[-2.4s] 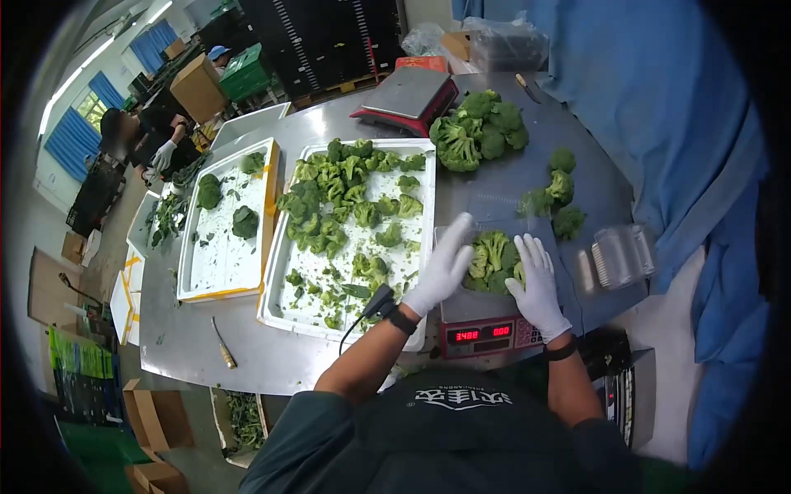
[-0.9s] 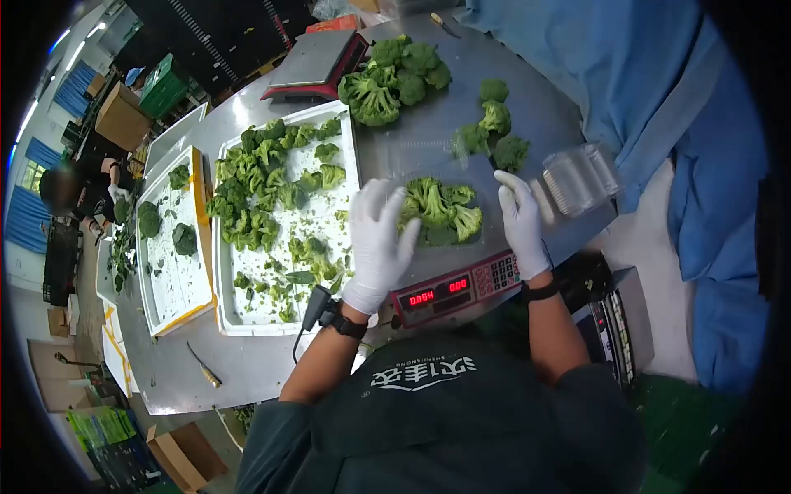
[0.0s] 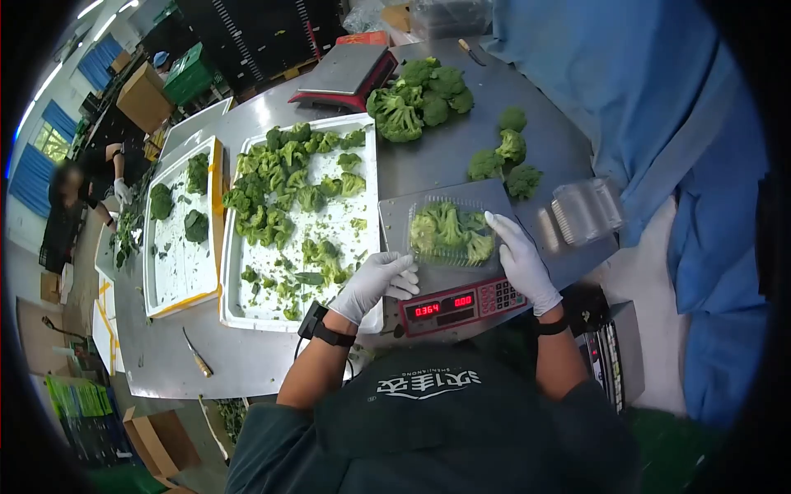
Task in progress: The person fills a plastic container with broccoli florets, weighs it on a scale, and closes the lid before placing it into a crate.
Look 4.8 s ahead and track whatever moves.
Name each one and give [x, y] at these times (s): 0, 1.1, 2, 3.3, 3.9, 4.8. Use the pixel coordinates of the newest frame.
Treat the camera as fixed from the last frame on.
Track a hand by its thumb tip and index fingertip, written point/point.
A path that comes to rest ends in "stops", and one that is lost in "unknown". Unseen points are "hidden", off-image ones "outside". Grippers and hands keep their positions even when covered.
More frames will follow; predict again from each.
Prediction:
clear plastic clamshell container: [451, 232] [499, 332] [515, 473] hidden hidden hidden
clear plastic clamshell container: hidden hidden hidden hidden [588, 208] [579, 192]
left hand: [407, 251]/[412, 270] [449, 347]/[446, 358] [500, 475]/[503, 469] [437, 365]/[445, 359] [376, 306]/[382, 294] [322, 280]/[323, 271]
right hand: [508, 250]/[491, 217] [515, 370]/[508, 371] [530, 478]/[532, 474] [577, 321]/[571, 314] [566, 211]/[567, 215] [579, 206]/[582, 205]

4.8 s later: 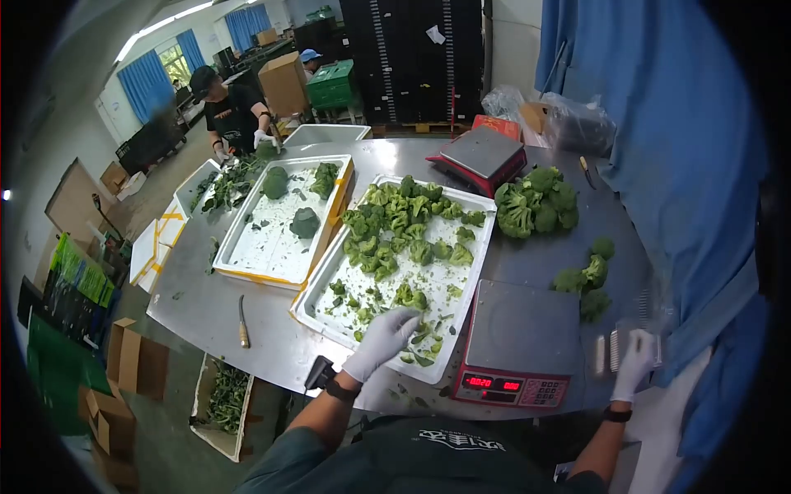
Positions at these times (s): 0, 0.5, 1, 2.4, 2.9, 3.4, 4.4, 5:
clear plastic clamshell container: [637, 324] [534, 328] [534, 331] [534, 329] [523, 330] [524, 330] [535, 323] [527, 323]
handful of broccoli florets: hidden [393, 196] [408, 216] [525, 331] [525, 331] [525, 331] hidden hidden
handful of broccoli florets: hidden hidden hidden hidden hidden [404, 255] [527, 312] [521, 325]
left hand: [416, 321]/[417, 314] [417, 215]/[401, 178] [415, 232]/[419, 221] [507, 328]/[517, 304] [433, 270]/[425, 244] [418, 284]/[416, 265] [519, 331]/[529, 306] [514, 345]/[520, 308]
right hand: [633, 335]/[635, 334] [519, 366]/[523, 360] [515, 366]/[520, 360] [559, 344]/[568, 336] [540, 341]/[545, 332] [543, 340]/[546, 332] [542, 332]/[564, 308] [535, 337]/[539, 313]

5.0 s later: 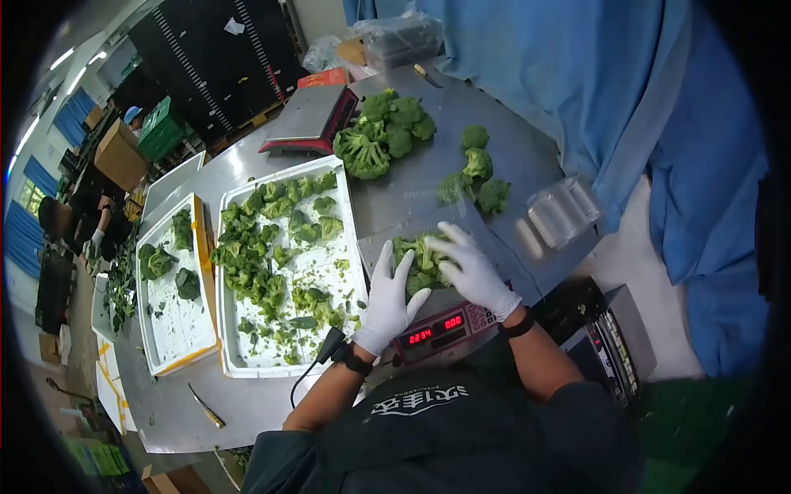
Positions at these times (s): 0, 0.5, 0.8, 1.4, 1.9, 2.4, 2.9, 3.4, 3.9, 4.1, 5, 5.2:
clear plastic clamshell container: [423, 262] [428, 258] [428, 255] [426, 259] [424, 258] [433, 252] [434, 251] [434, 255] [427, 257] [434, 259] [456, 256] [434, 260]
handful of broccoli florets: [417, 266] [417, 266] [445, 262] [426, 267] [431, 267] [442, 270] hidden hidden hidden hidden hidden hidden
handful of broccoli florets: hidden hidden hidden hidden hidden hidden hidden hidden hidden [302, 295] [456, 242] [427, 244]
left hand: [425, 289]/[407, 251] [410, 285]/[399, 267] [424, 277]/[421, 263] [403, 262]/[394, 237] [404, 261]/[394, 234] [415, 268]/[401, 242] [405, 276]/[399, 255] [405, 279]/[407, 264] [357, 272]/[352, 255] [315, 302]/[307, 285] [456, 241]/[457, 208] [407, 249]/[405, 221]
right hand: [441, 270]/[429, 246] [459, 260]/[456, 239] [439, 276]/[438, 243] [427, 283]/[424, 263] [428, 265]/[432, 253] [440, 276]/[439, 256] [435, 274]/[423, 261] [426, 287]/[423, 281] [437, 278]/[432, 264] [488, 242]/[485, 233] [468, 245]/[468, 223] [469, 246]/[465, 224]

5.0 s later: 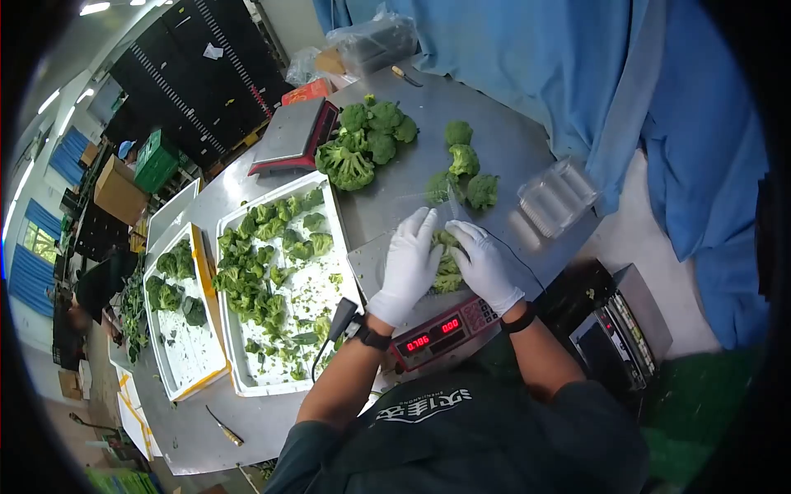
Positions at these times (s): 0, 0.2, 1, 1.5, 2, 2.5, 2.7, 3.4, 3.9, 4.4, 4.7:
clear plastic clamshell container: [444, 261] [423, 266] [430, 259] [430, 259] [430, 259] [430, 259] [430, 259] [438, 261] stops
handful of broccoli florets: [439, 247] [410, 253] hidden hidden hidden hidden hidden hidden hidden hidden hidden
handful of broccoli florets: hidden hidden [253, 304] [249, 309] [329, 321] [405, 286] [429, 271] [439, 276] stops
left hand: [439, 246]/[435, 213] [390, 260]/[384, 233] [289, 296]/[261, 282] [257, 309]/[245, 305] [297, 336]/[308, 315] [374, 304]/[366, 277] [422, 274]/[420, 246] [433, 286]/[425, 247] [430, 277]/[419, 248] [432, 283]/[423, 251] [425, 275]/[420, 250]
right hand: [452, 248]/[450, 226] [456, 248]/[449, 227] [438, 270]/[443, 231] [443, 273]/[448, 242] [360, 345]/[347, 295] [425, 305]/[425, 260] [446, 284]/[449, 254] [456, 288]/[460, 272] [456, 274]/[458, 258] [449, 277]/[462, 270] [448, 297]/[452, 268]

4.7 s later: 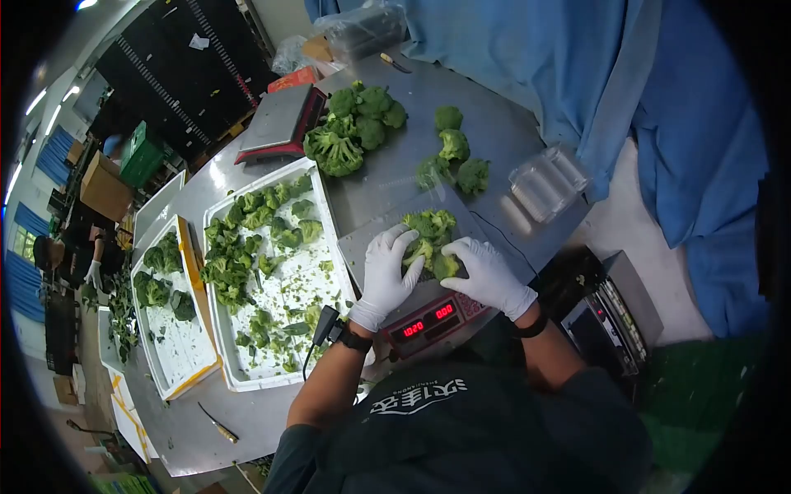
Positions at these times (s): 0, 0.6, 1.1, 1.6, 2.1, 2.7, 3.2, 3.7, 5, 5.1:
clear plastic clamshell container: [431, 245] [432, 246] [424, 247] [430, 244] [428, 247] [419, 248] [419, 248] [419, 248] [497, 323] [525, 359]
left hand: [419, 259]/[414, 234] [421, 262]/[415, 235] [411, 277]/[404, 253] [413, 257]/[405, 243] [415, 254]/[415, 231] [351, 243]/[348, 223] [353, 270]/[352, 263] [367, 275]/[397, 299] [463, 361]/[464, 369] [477, 394]/[476, 395]
right hand: [443, 282]/[446, 252] [440, 269]/[455, 257] [437, 237]/[430, 214] [461, 231]/[455, 209] [440, 245]/[437, 228] [475, 215]/[470, 205] [456, 185]/[458, 179] [453, 198]/[448, 174] [526, 336]/[499, 314] [537, 374]/[519, 348]

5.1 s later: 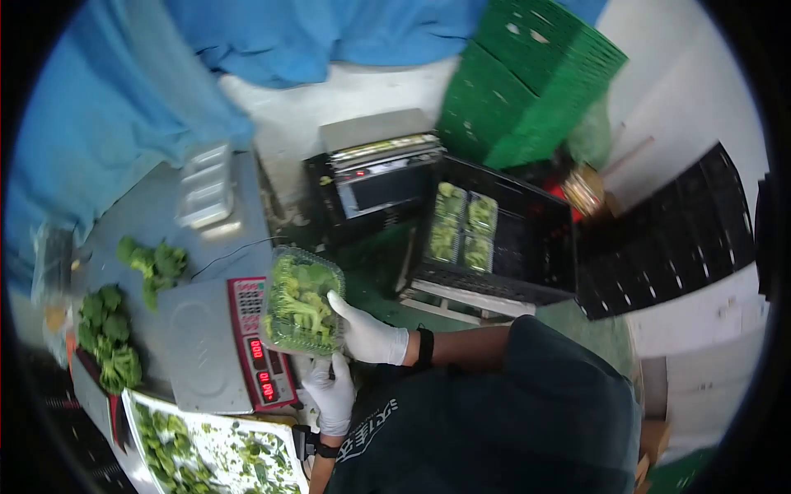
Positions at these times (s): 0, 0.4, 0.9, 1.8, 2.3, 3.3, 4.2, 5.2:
clear plastic clamshell container: [303, 303] [493, 230] [506, 229] [513, 248] hidden hidden hidden hidden
clear plastic clamshell container: hidden hidden hidden hidden [205, 187] [173, 204] [188, 354] [183, 359]
left hand: [335, 355]/[338, 354] [421, 339]/[419, 331] [427, 328]/[425, 328] [344, 379]/[337, 367] [256, 454]/[251, 445] outside [219, 492]/[202, 488] [195, 490]/outside
right hand: [329, 291]/[300, 299] [500, 232]/[496, 224] [506, 233]/[506, 234] [337, 239]/[334, 246] [203, 208]/[200, 202] [164, 207]/[168, 201] [222, 363]/[213, 361] [222, 368]/[204, 362]

